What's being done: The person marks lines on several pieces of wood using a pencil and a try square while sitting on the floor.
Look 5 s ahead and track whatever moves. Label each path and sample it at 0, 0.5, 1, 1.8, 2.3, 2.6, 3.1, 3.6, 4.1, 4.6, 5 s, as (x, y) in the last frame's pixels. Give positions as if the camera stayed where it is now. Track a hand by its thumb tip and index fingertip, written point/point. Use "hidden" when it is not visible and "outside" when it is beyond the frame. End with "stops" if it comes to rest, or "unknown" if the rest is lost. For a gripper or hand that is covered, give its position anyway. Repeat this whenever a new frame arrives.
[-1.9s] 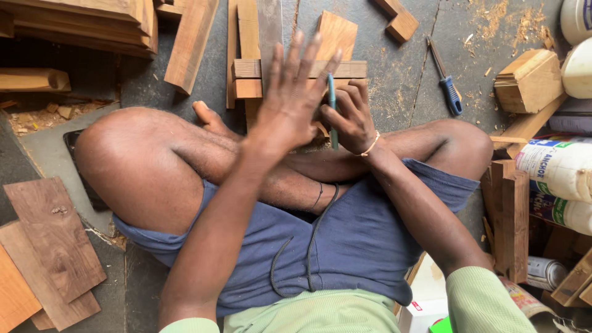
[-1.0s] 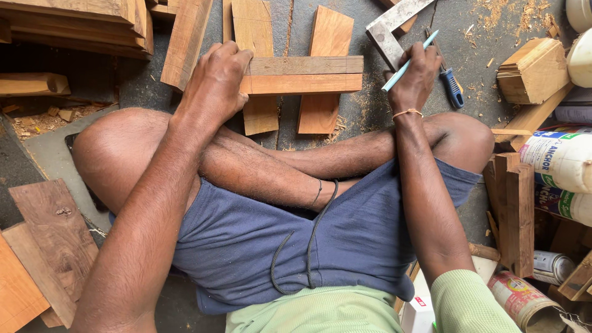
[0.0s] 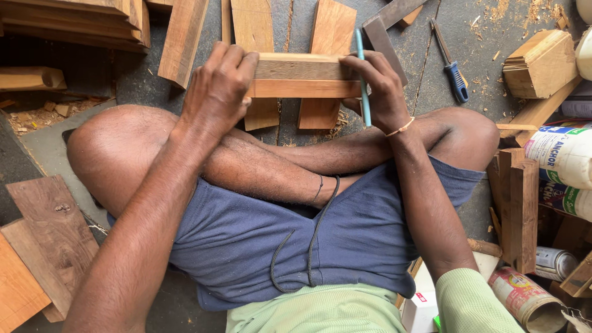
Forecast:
light blue pen: (363, 78) (368, 75) (378, 85) (375, 86) (374, 86) (373, 87) (373, 84) (374, 85) (391, 72) (302, 56) (298, 63)
left hand: (241, 77)/(254, 54) (249, 99)/(252, 64) (246, 101)/(251, 60) (254, 100)/(237, 51) (245, 81)/(228, 68) (244, 80)/(227, 68) (238, 77)/(226, 68) (240, 106)/(235, 64) (241, 100)/(237, 65) (242, 98)/(236, 70) (242, 100)/(238, 64)
right hand: (341, 101)/(344, 58) (339, 102)/(348, 56) (348, 97)/(355, 66) (346, 96)/(353, 67) (345, 95)/(353, 69) (344, 96)/(352, 69) (344, 94)/(351, 71) (344, 93)/(351, 71) (382, 63)/(364, 43) (262, 74)/(259, 69) (260, 76)/(256, 72)

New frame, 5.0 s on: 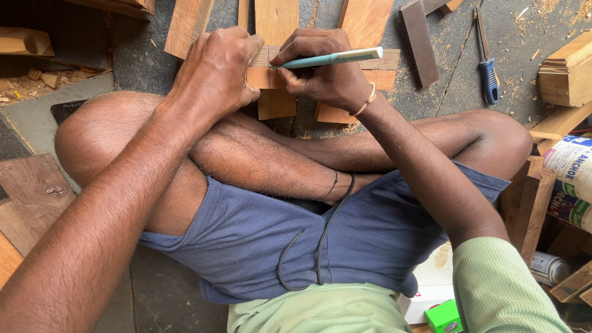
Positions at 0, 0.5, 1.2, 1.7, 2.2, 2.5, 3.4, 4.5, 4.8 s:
light blue pen: (329, 58) (328, 61) (428, 77) (421, 58) (339, 115) (329, 114) (324, 121) (322, 117) (322, 117)
metal try square: (414, 15) (414, 15) (413, 19) (412, 22) (294, 70) (289, 61) (286, 68) stops
left hand: (255, 90)/(254, 48) (254, 89)/(254, 48) (251, 84)/(256, 45) (248, 86)/(256, 39) (252, 82)/(258, 38) (254, 77)/(268, 31) (253, 71)/(263, 36) (253, 78)/(258, 44) (254, 78)/(255, 50)
right hand: (282, 68)/(278, 63) (281, 69)/(278, 65) (397, 30)/(387, 23) (409, 58)/(432, 35) (330, 109)/(317, 88) (317, 111)/(298, 83) (311, 112)/(293, 91) (310, 118)/(294, 89) (313, 117)/(297, 90)

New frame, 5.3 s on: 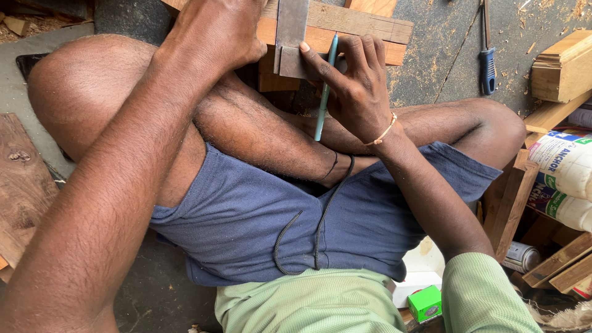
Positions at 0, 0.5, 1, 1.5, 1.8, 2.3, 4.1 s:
light blue pen: (327, 87) (318, 117) (348, 102) (411, 70) outside outside outside
metal try square: (291, 33) (294, 8) (289, 7) (293, 2) outside (345, 65) (342, 67)
pair of wooden blocks: (327, 29) (333, 25) (331, 29) (335, 30) (331, 33) (323, 32) (318, 38)
left hand: (254, 40)/(254, 11) (295, 70)/(331, 9) (315, 63)/(329, 6) (310, 56)/(334, 24) (314, 58)/(327, 27) (310, 60)/(325, 27) (310, 62)/(317, 30)
right hand: (314, 89)/(304, 51) (321, 80)/(316, 60) (328, 99)/(334, 70) (380, 49)/(361, 21) (319, 2)/outside (281, 26)/(278, 6) (283, 28)/(283, 16)

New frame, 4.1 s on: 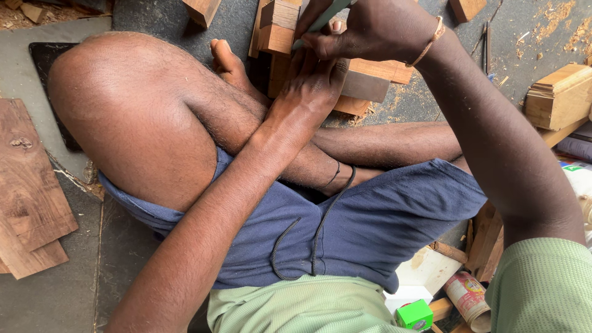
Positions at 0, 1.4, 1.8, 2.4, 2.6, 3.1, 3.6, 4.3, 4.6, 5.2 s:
light blue pen: (322, 19) (310, 16) (421, 15) (396, 94) (488, 94) (457, 49) (424, 71) (416, 63) (415, 62) (451, 73)
metal try square: (361, 87) (359, 87) (312, 19) (359, 41) (477, 60) (465, 14) (457, 21) stops
pair of wooden blocks: (340, 57) (342, 55) (343, 46) (365, 52) (365, 52) (354, 42) (361, 46) (347, 41) (347, 40) (355, 46)
left hand: (329, 79)/(341, 49) (324, 77)/(344, 46) (331, 74)/(346, 38) (321, 71)/(325, 8) (304, 72)/outside (318, 58)/(353, 9) (317, 59)/(350, 10) (274, 49)/outside (272, 45)/outside (281, 22)/outside
right hand: (311, 46)/(313, 34) (306, 39)/(315, 12) (373, 41)/(372, 23) (370, 95)/(388, 72) (459, 82)/(485, 66) (447, 46)/(453, 42) (380, 92)/(424, 38) (378, 85)/(406, 37) (378, 86)/(406, 36) (421, 72)/(426, 34)

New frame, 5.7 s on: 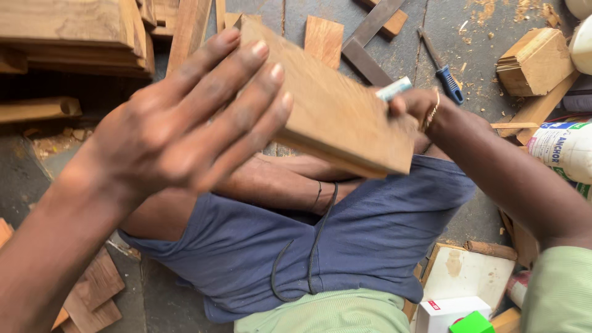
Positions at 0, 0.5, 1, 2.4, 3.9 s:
light blue pen: (393, 90) (381, 80) (313, 82) (361, 90) (470, 143)
metal try square: (361, 39) (361, 39) (361, 39) (361, 39) (484, 78)
pair of wooden blocks: (324, 106) (292, 61) (261, 93) (286, 89) (282, 91)
left hand: (250, 101)/(277, 94) (232, 130)/(241, 86) (233, 116)/(228, 77) (313, 122)/(317, 52) (295, 102)/(303, 67)
right hand: (387, 108)/(340, 110) (347, 128)/(351, 64) (312, 115)/(296, 70) (336, 110)/(343, 70) (444, 111)/(481, 101)

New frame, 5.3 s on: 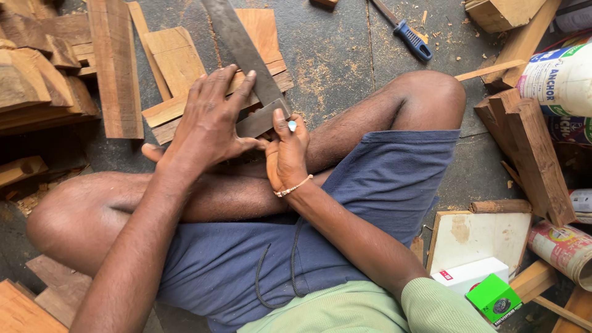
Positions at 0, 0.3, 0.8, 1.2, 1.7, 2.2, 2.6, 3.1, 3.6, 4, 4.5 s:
light blue pen: (291, 125) (279, 115) (272, 116) (272, 116) (271, 114) (332, 130) (312, 65) (302, 84) (298, 78) (342, 87) (285, 125)
metal try square: (259, 79) (257, 77) (252, 76) stops
left hand: (261, 149)/(250, 71) (254, 136)/(246, 71) (254, 134)/(243, 73) (255, 134)/(250, 74) (254, 132)/(249, 72) (253, 130)/(245, 73) (250, 134)/(245, 75) stops
right hand: (280, 110)/(279, 110) (272, 105)/(271, 106) (265, 108)/(260, 103) (266, 108)/(259, 104) (265, 108)/(259, 104) (336, 113)/(312, 112) (286, 59)/(286, 49) (280, 78)/(278, 78) (278, 74)/(273, 70) (314, 80)/(312, 79) (253, 117)/(277, 115)

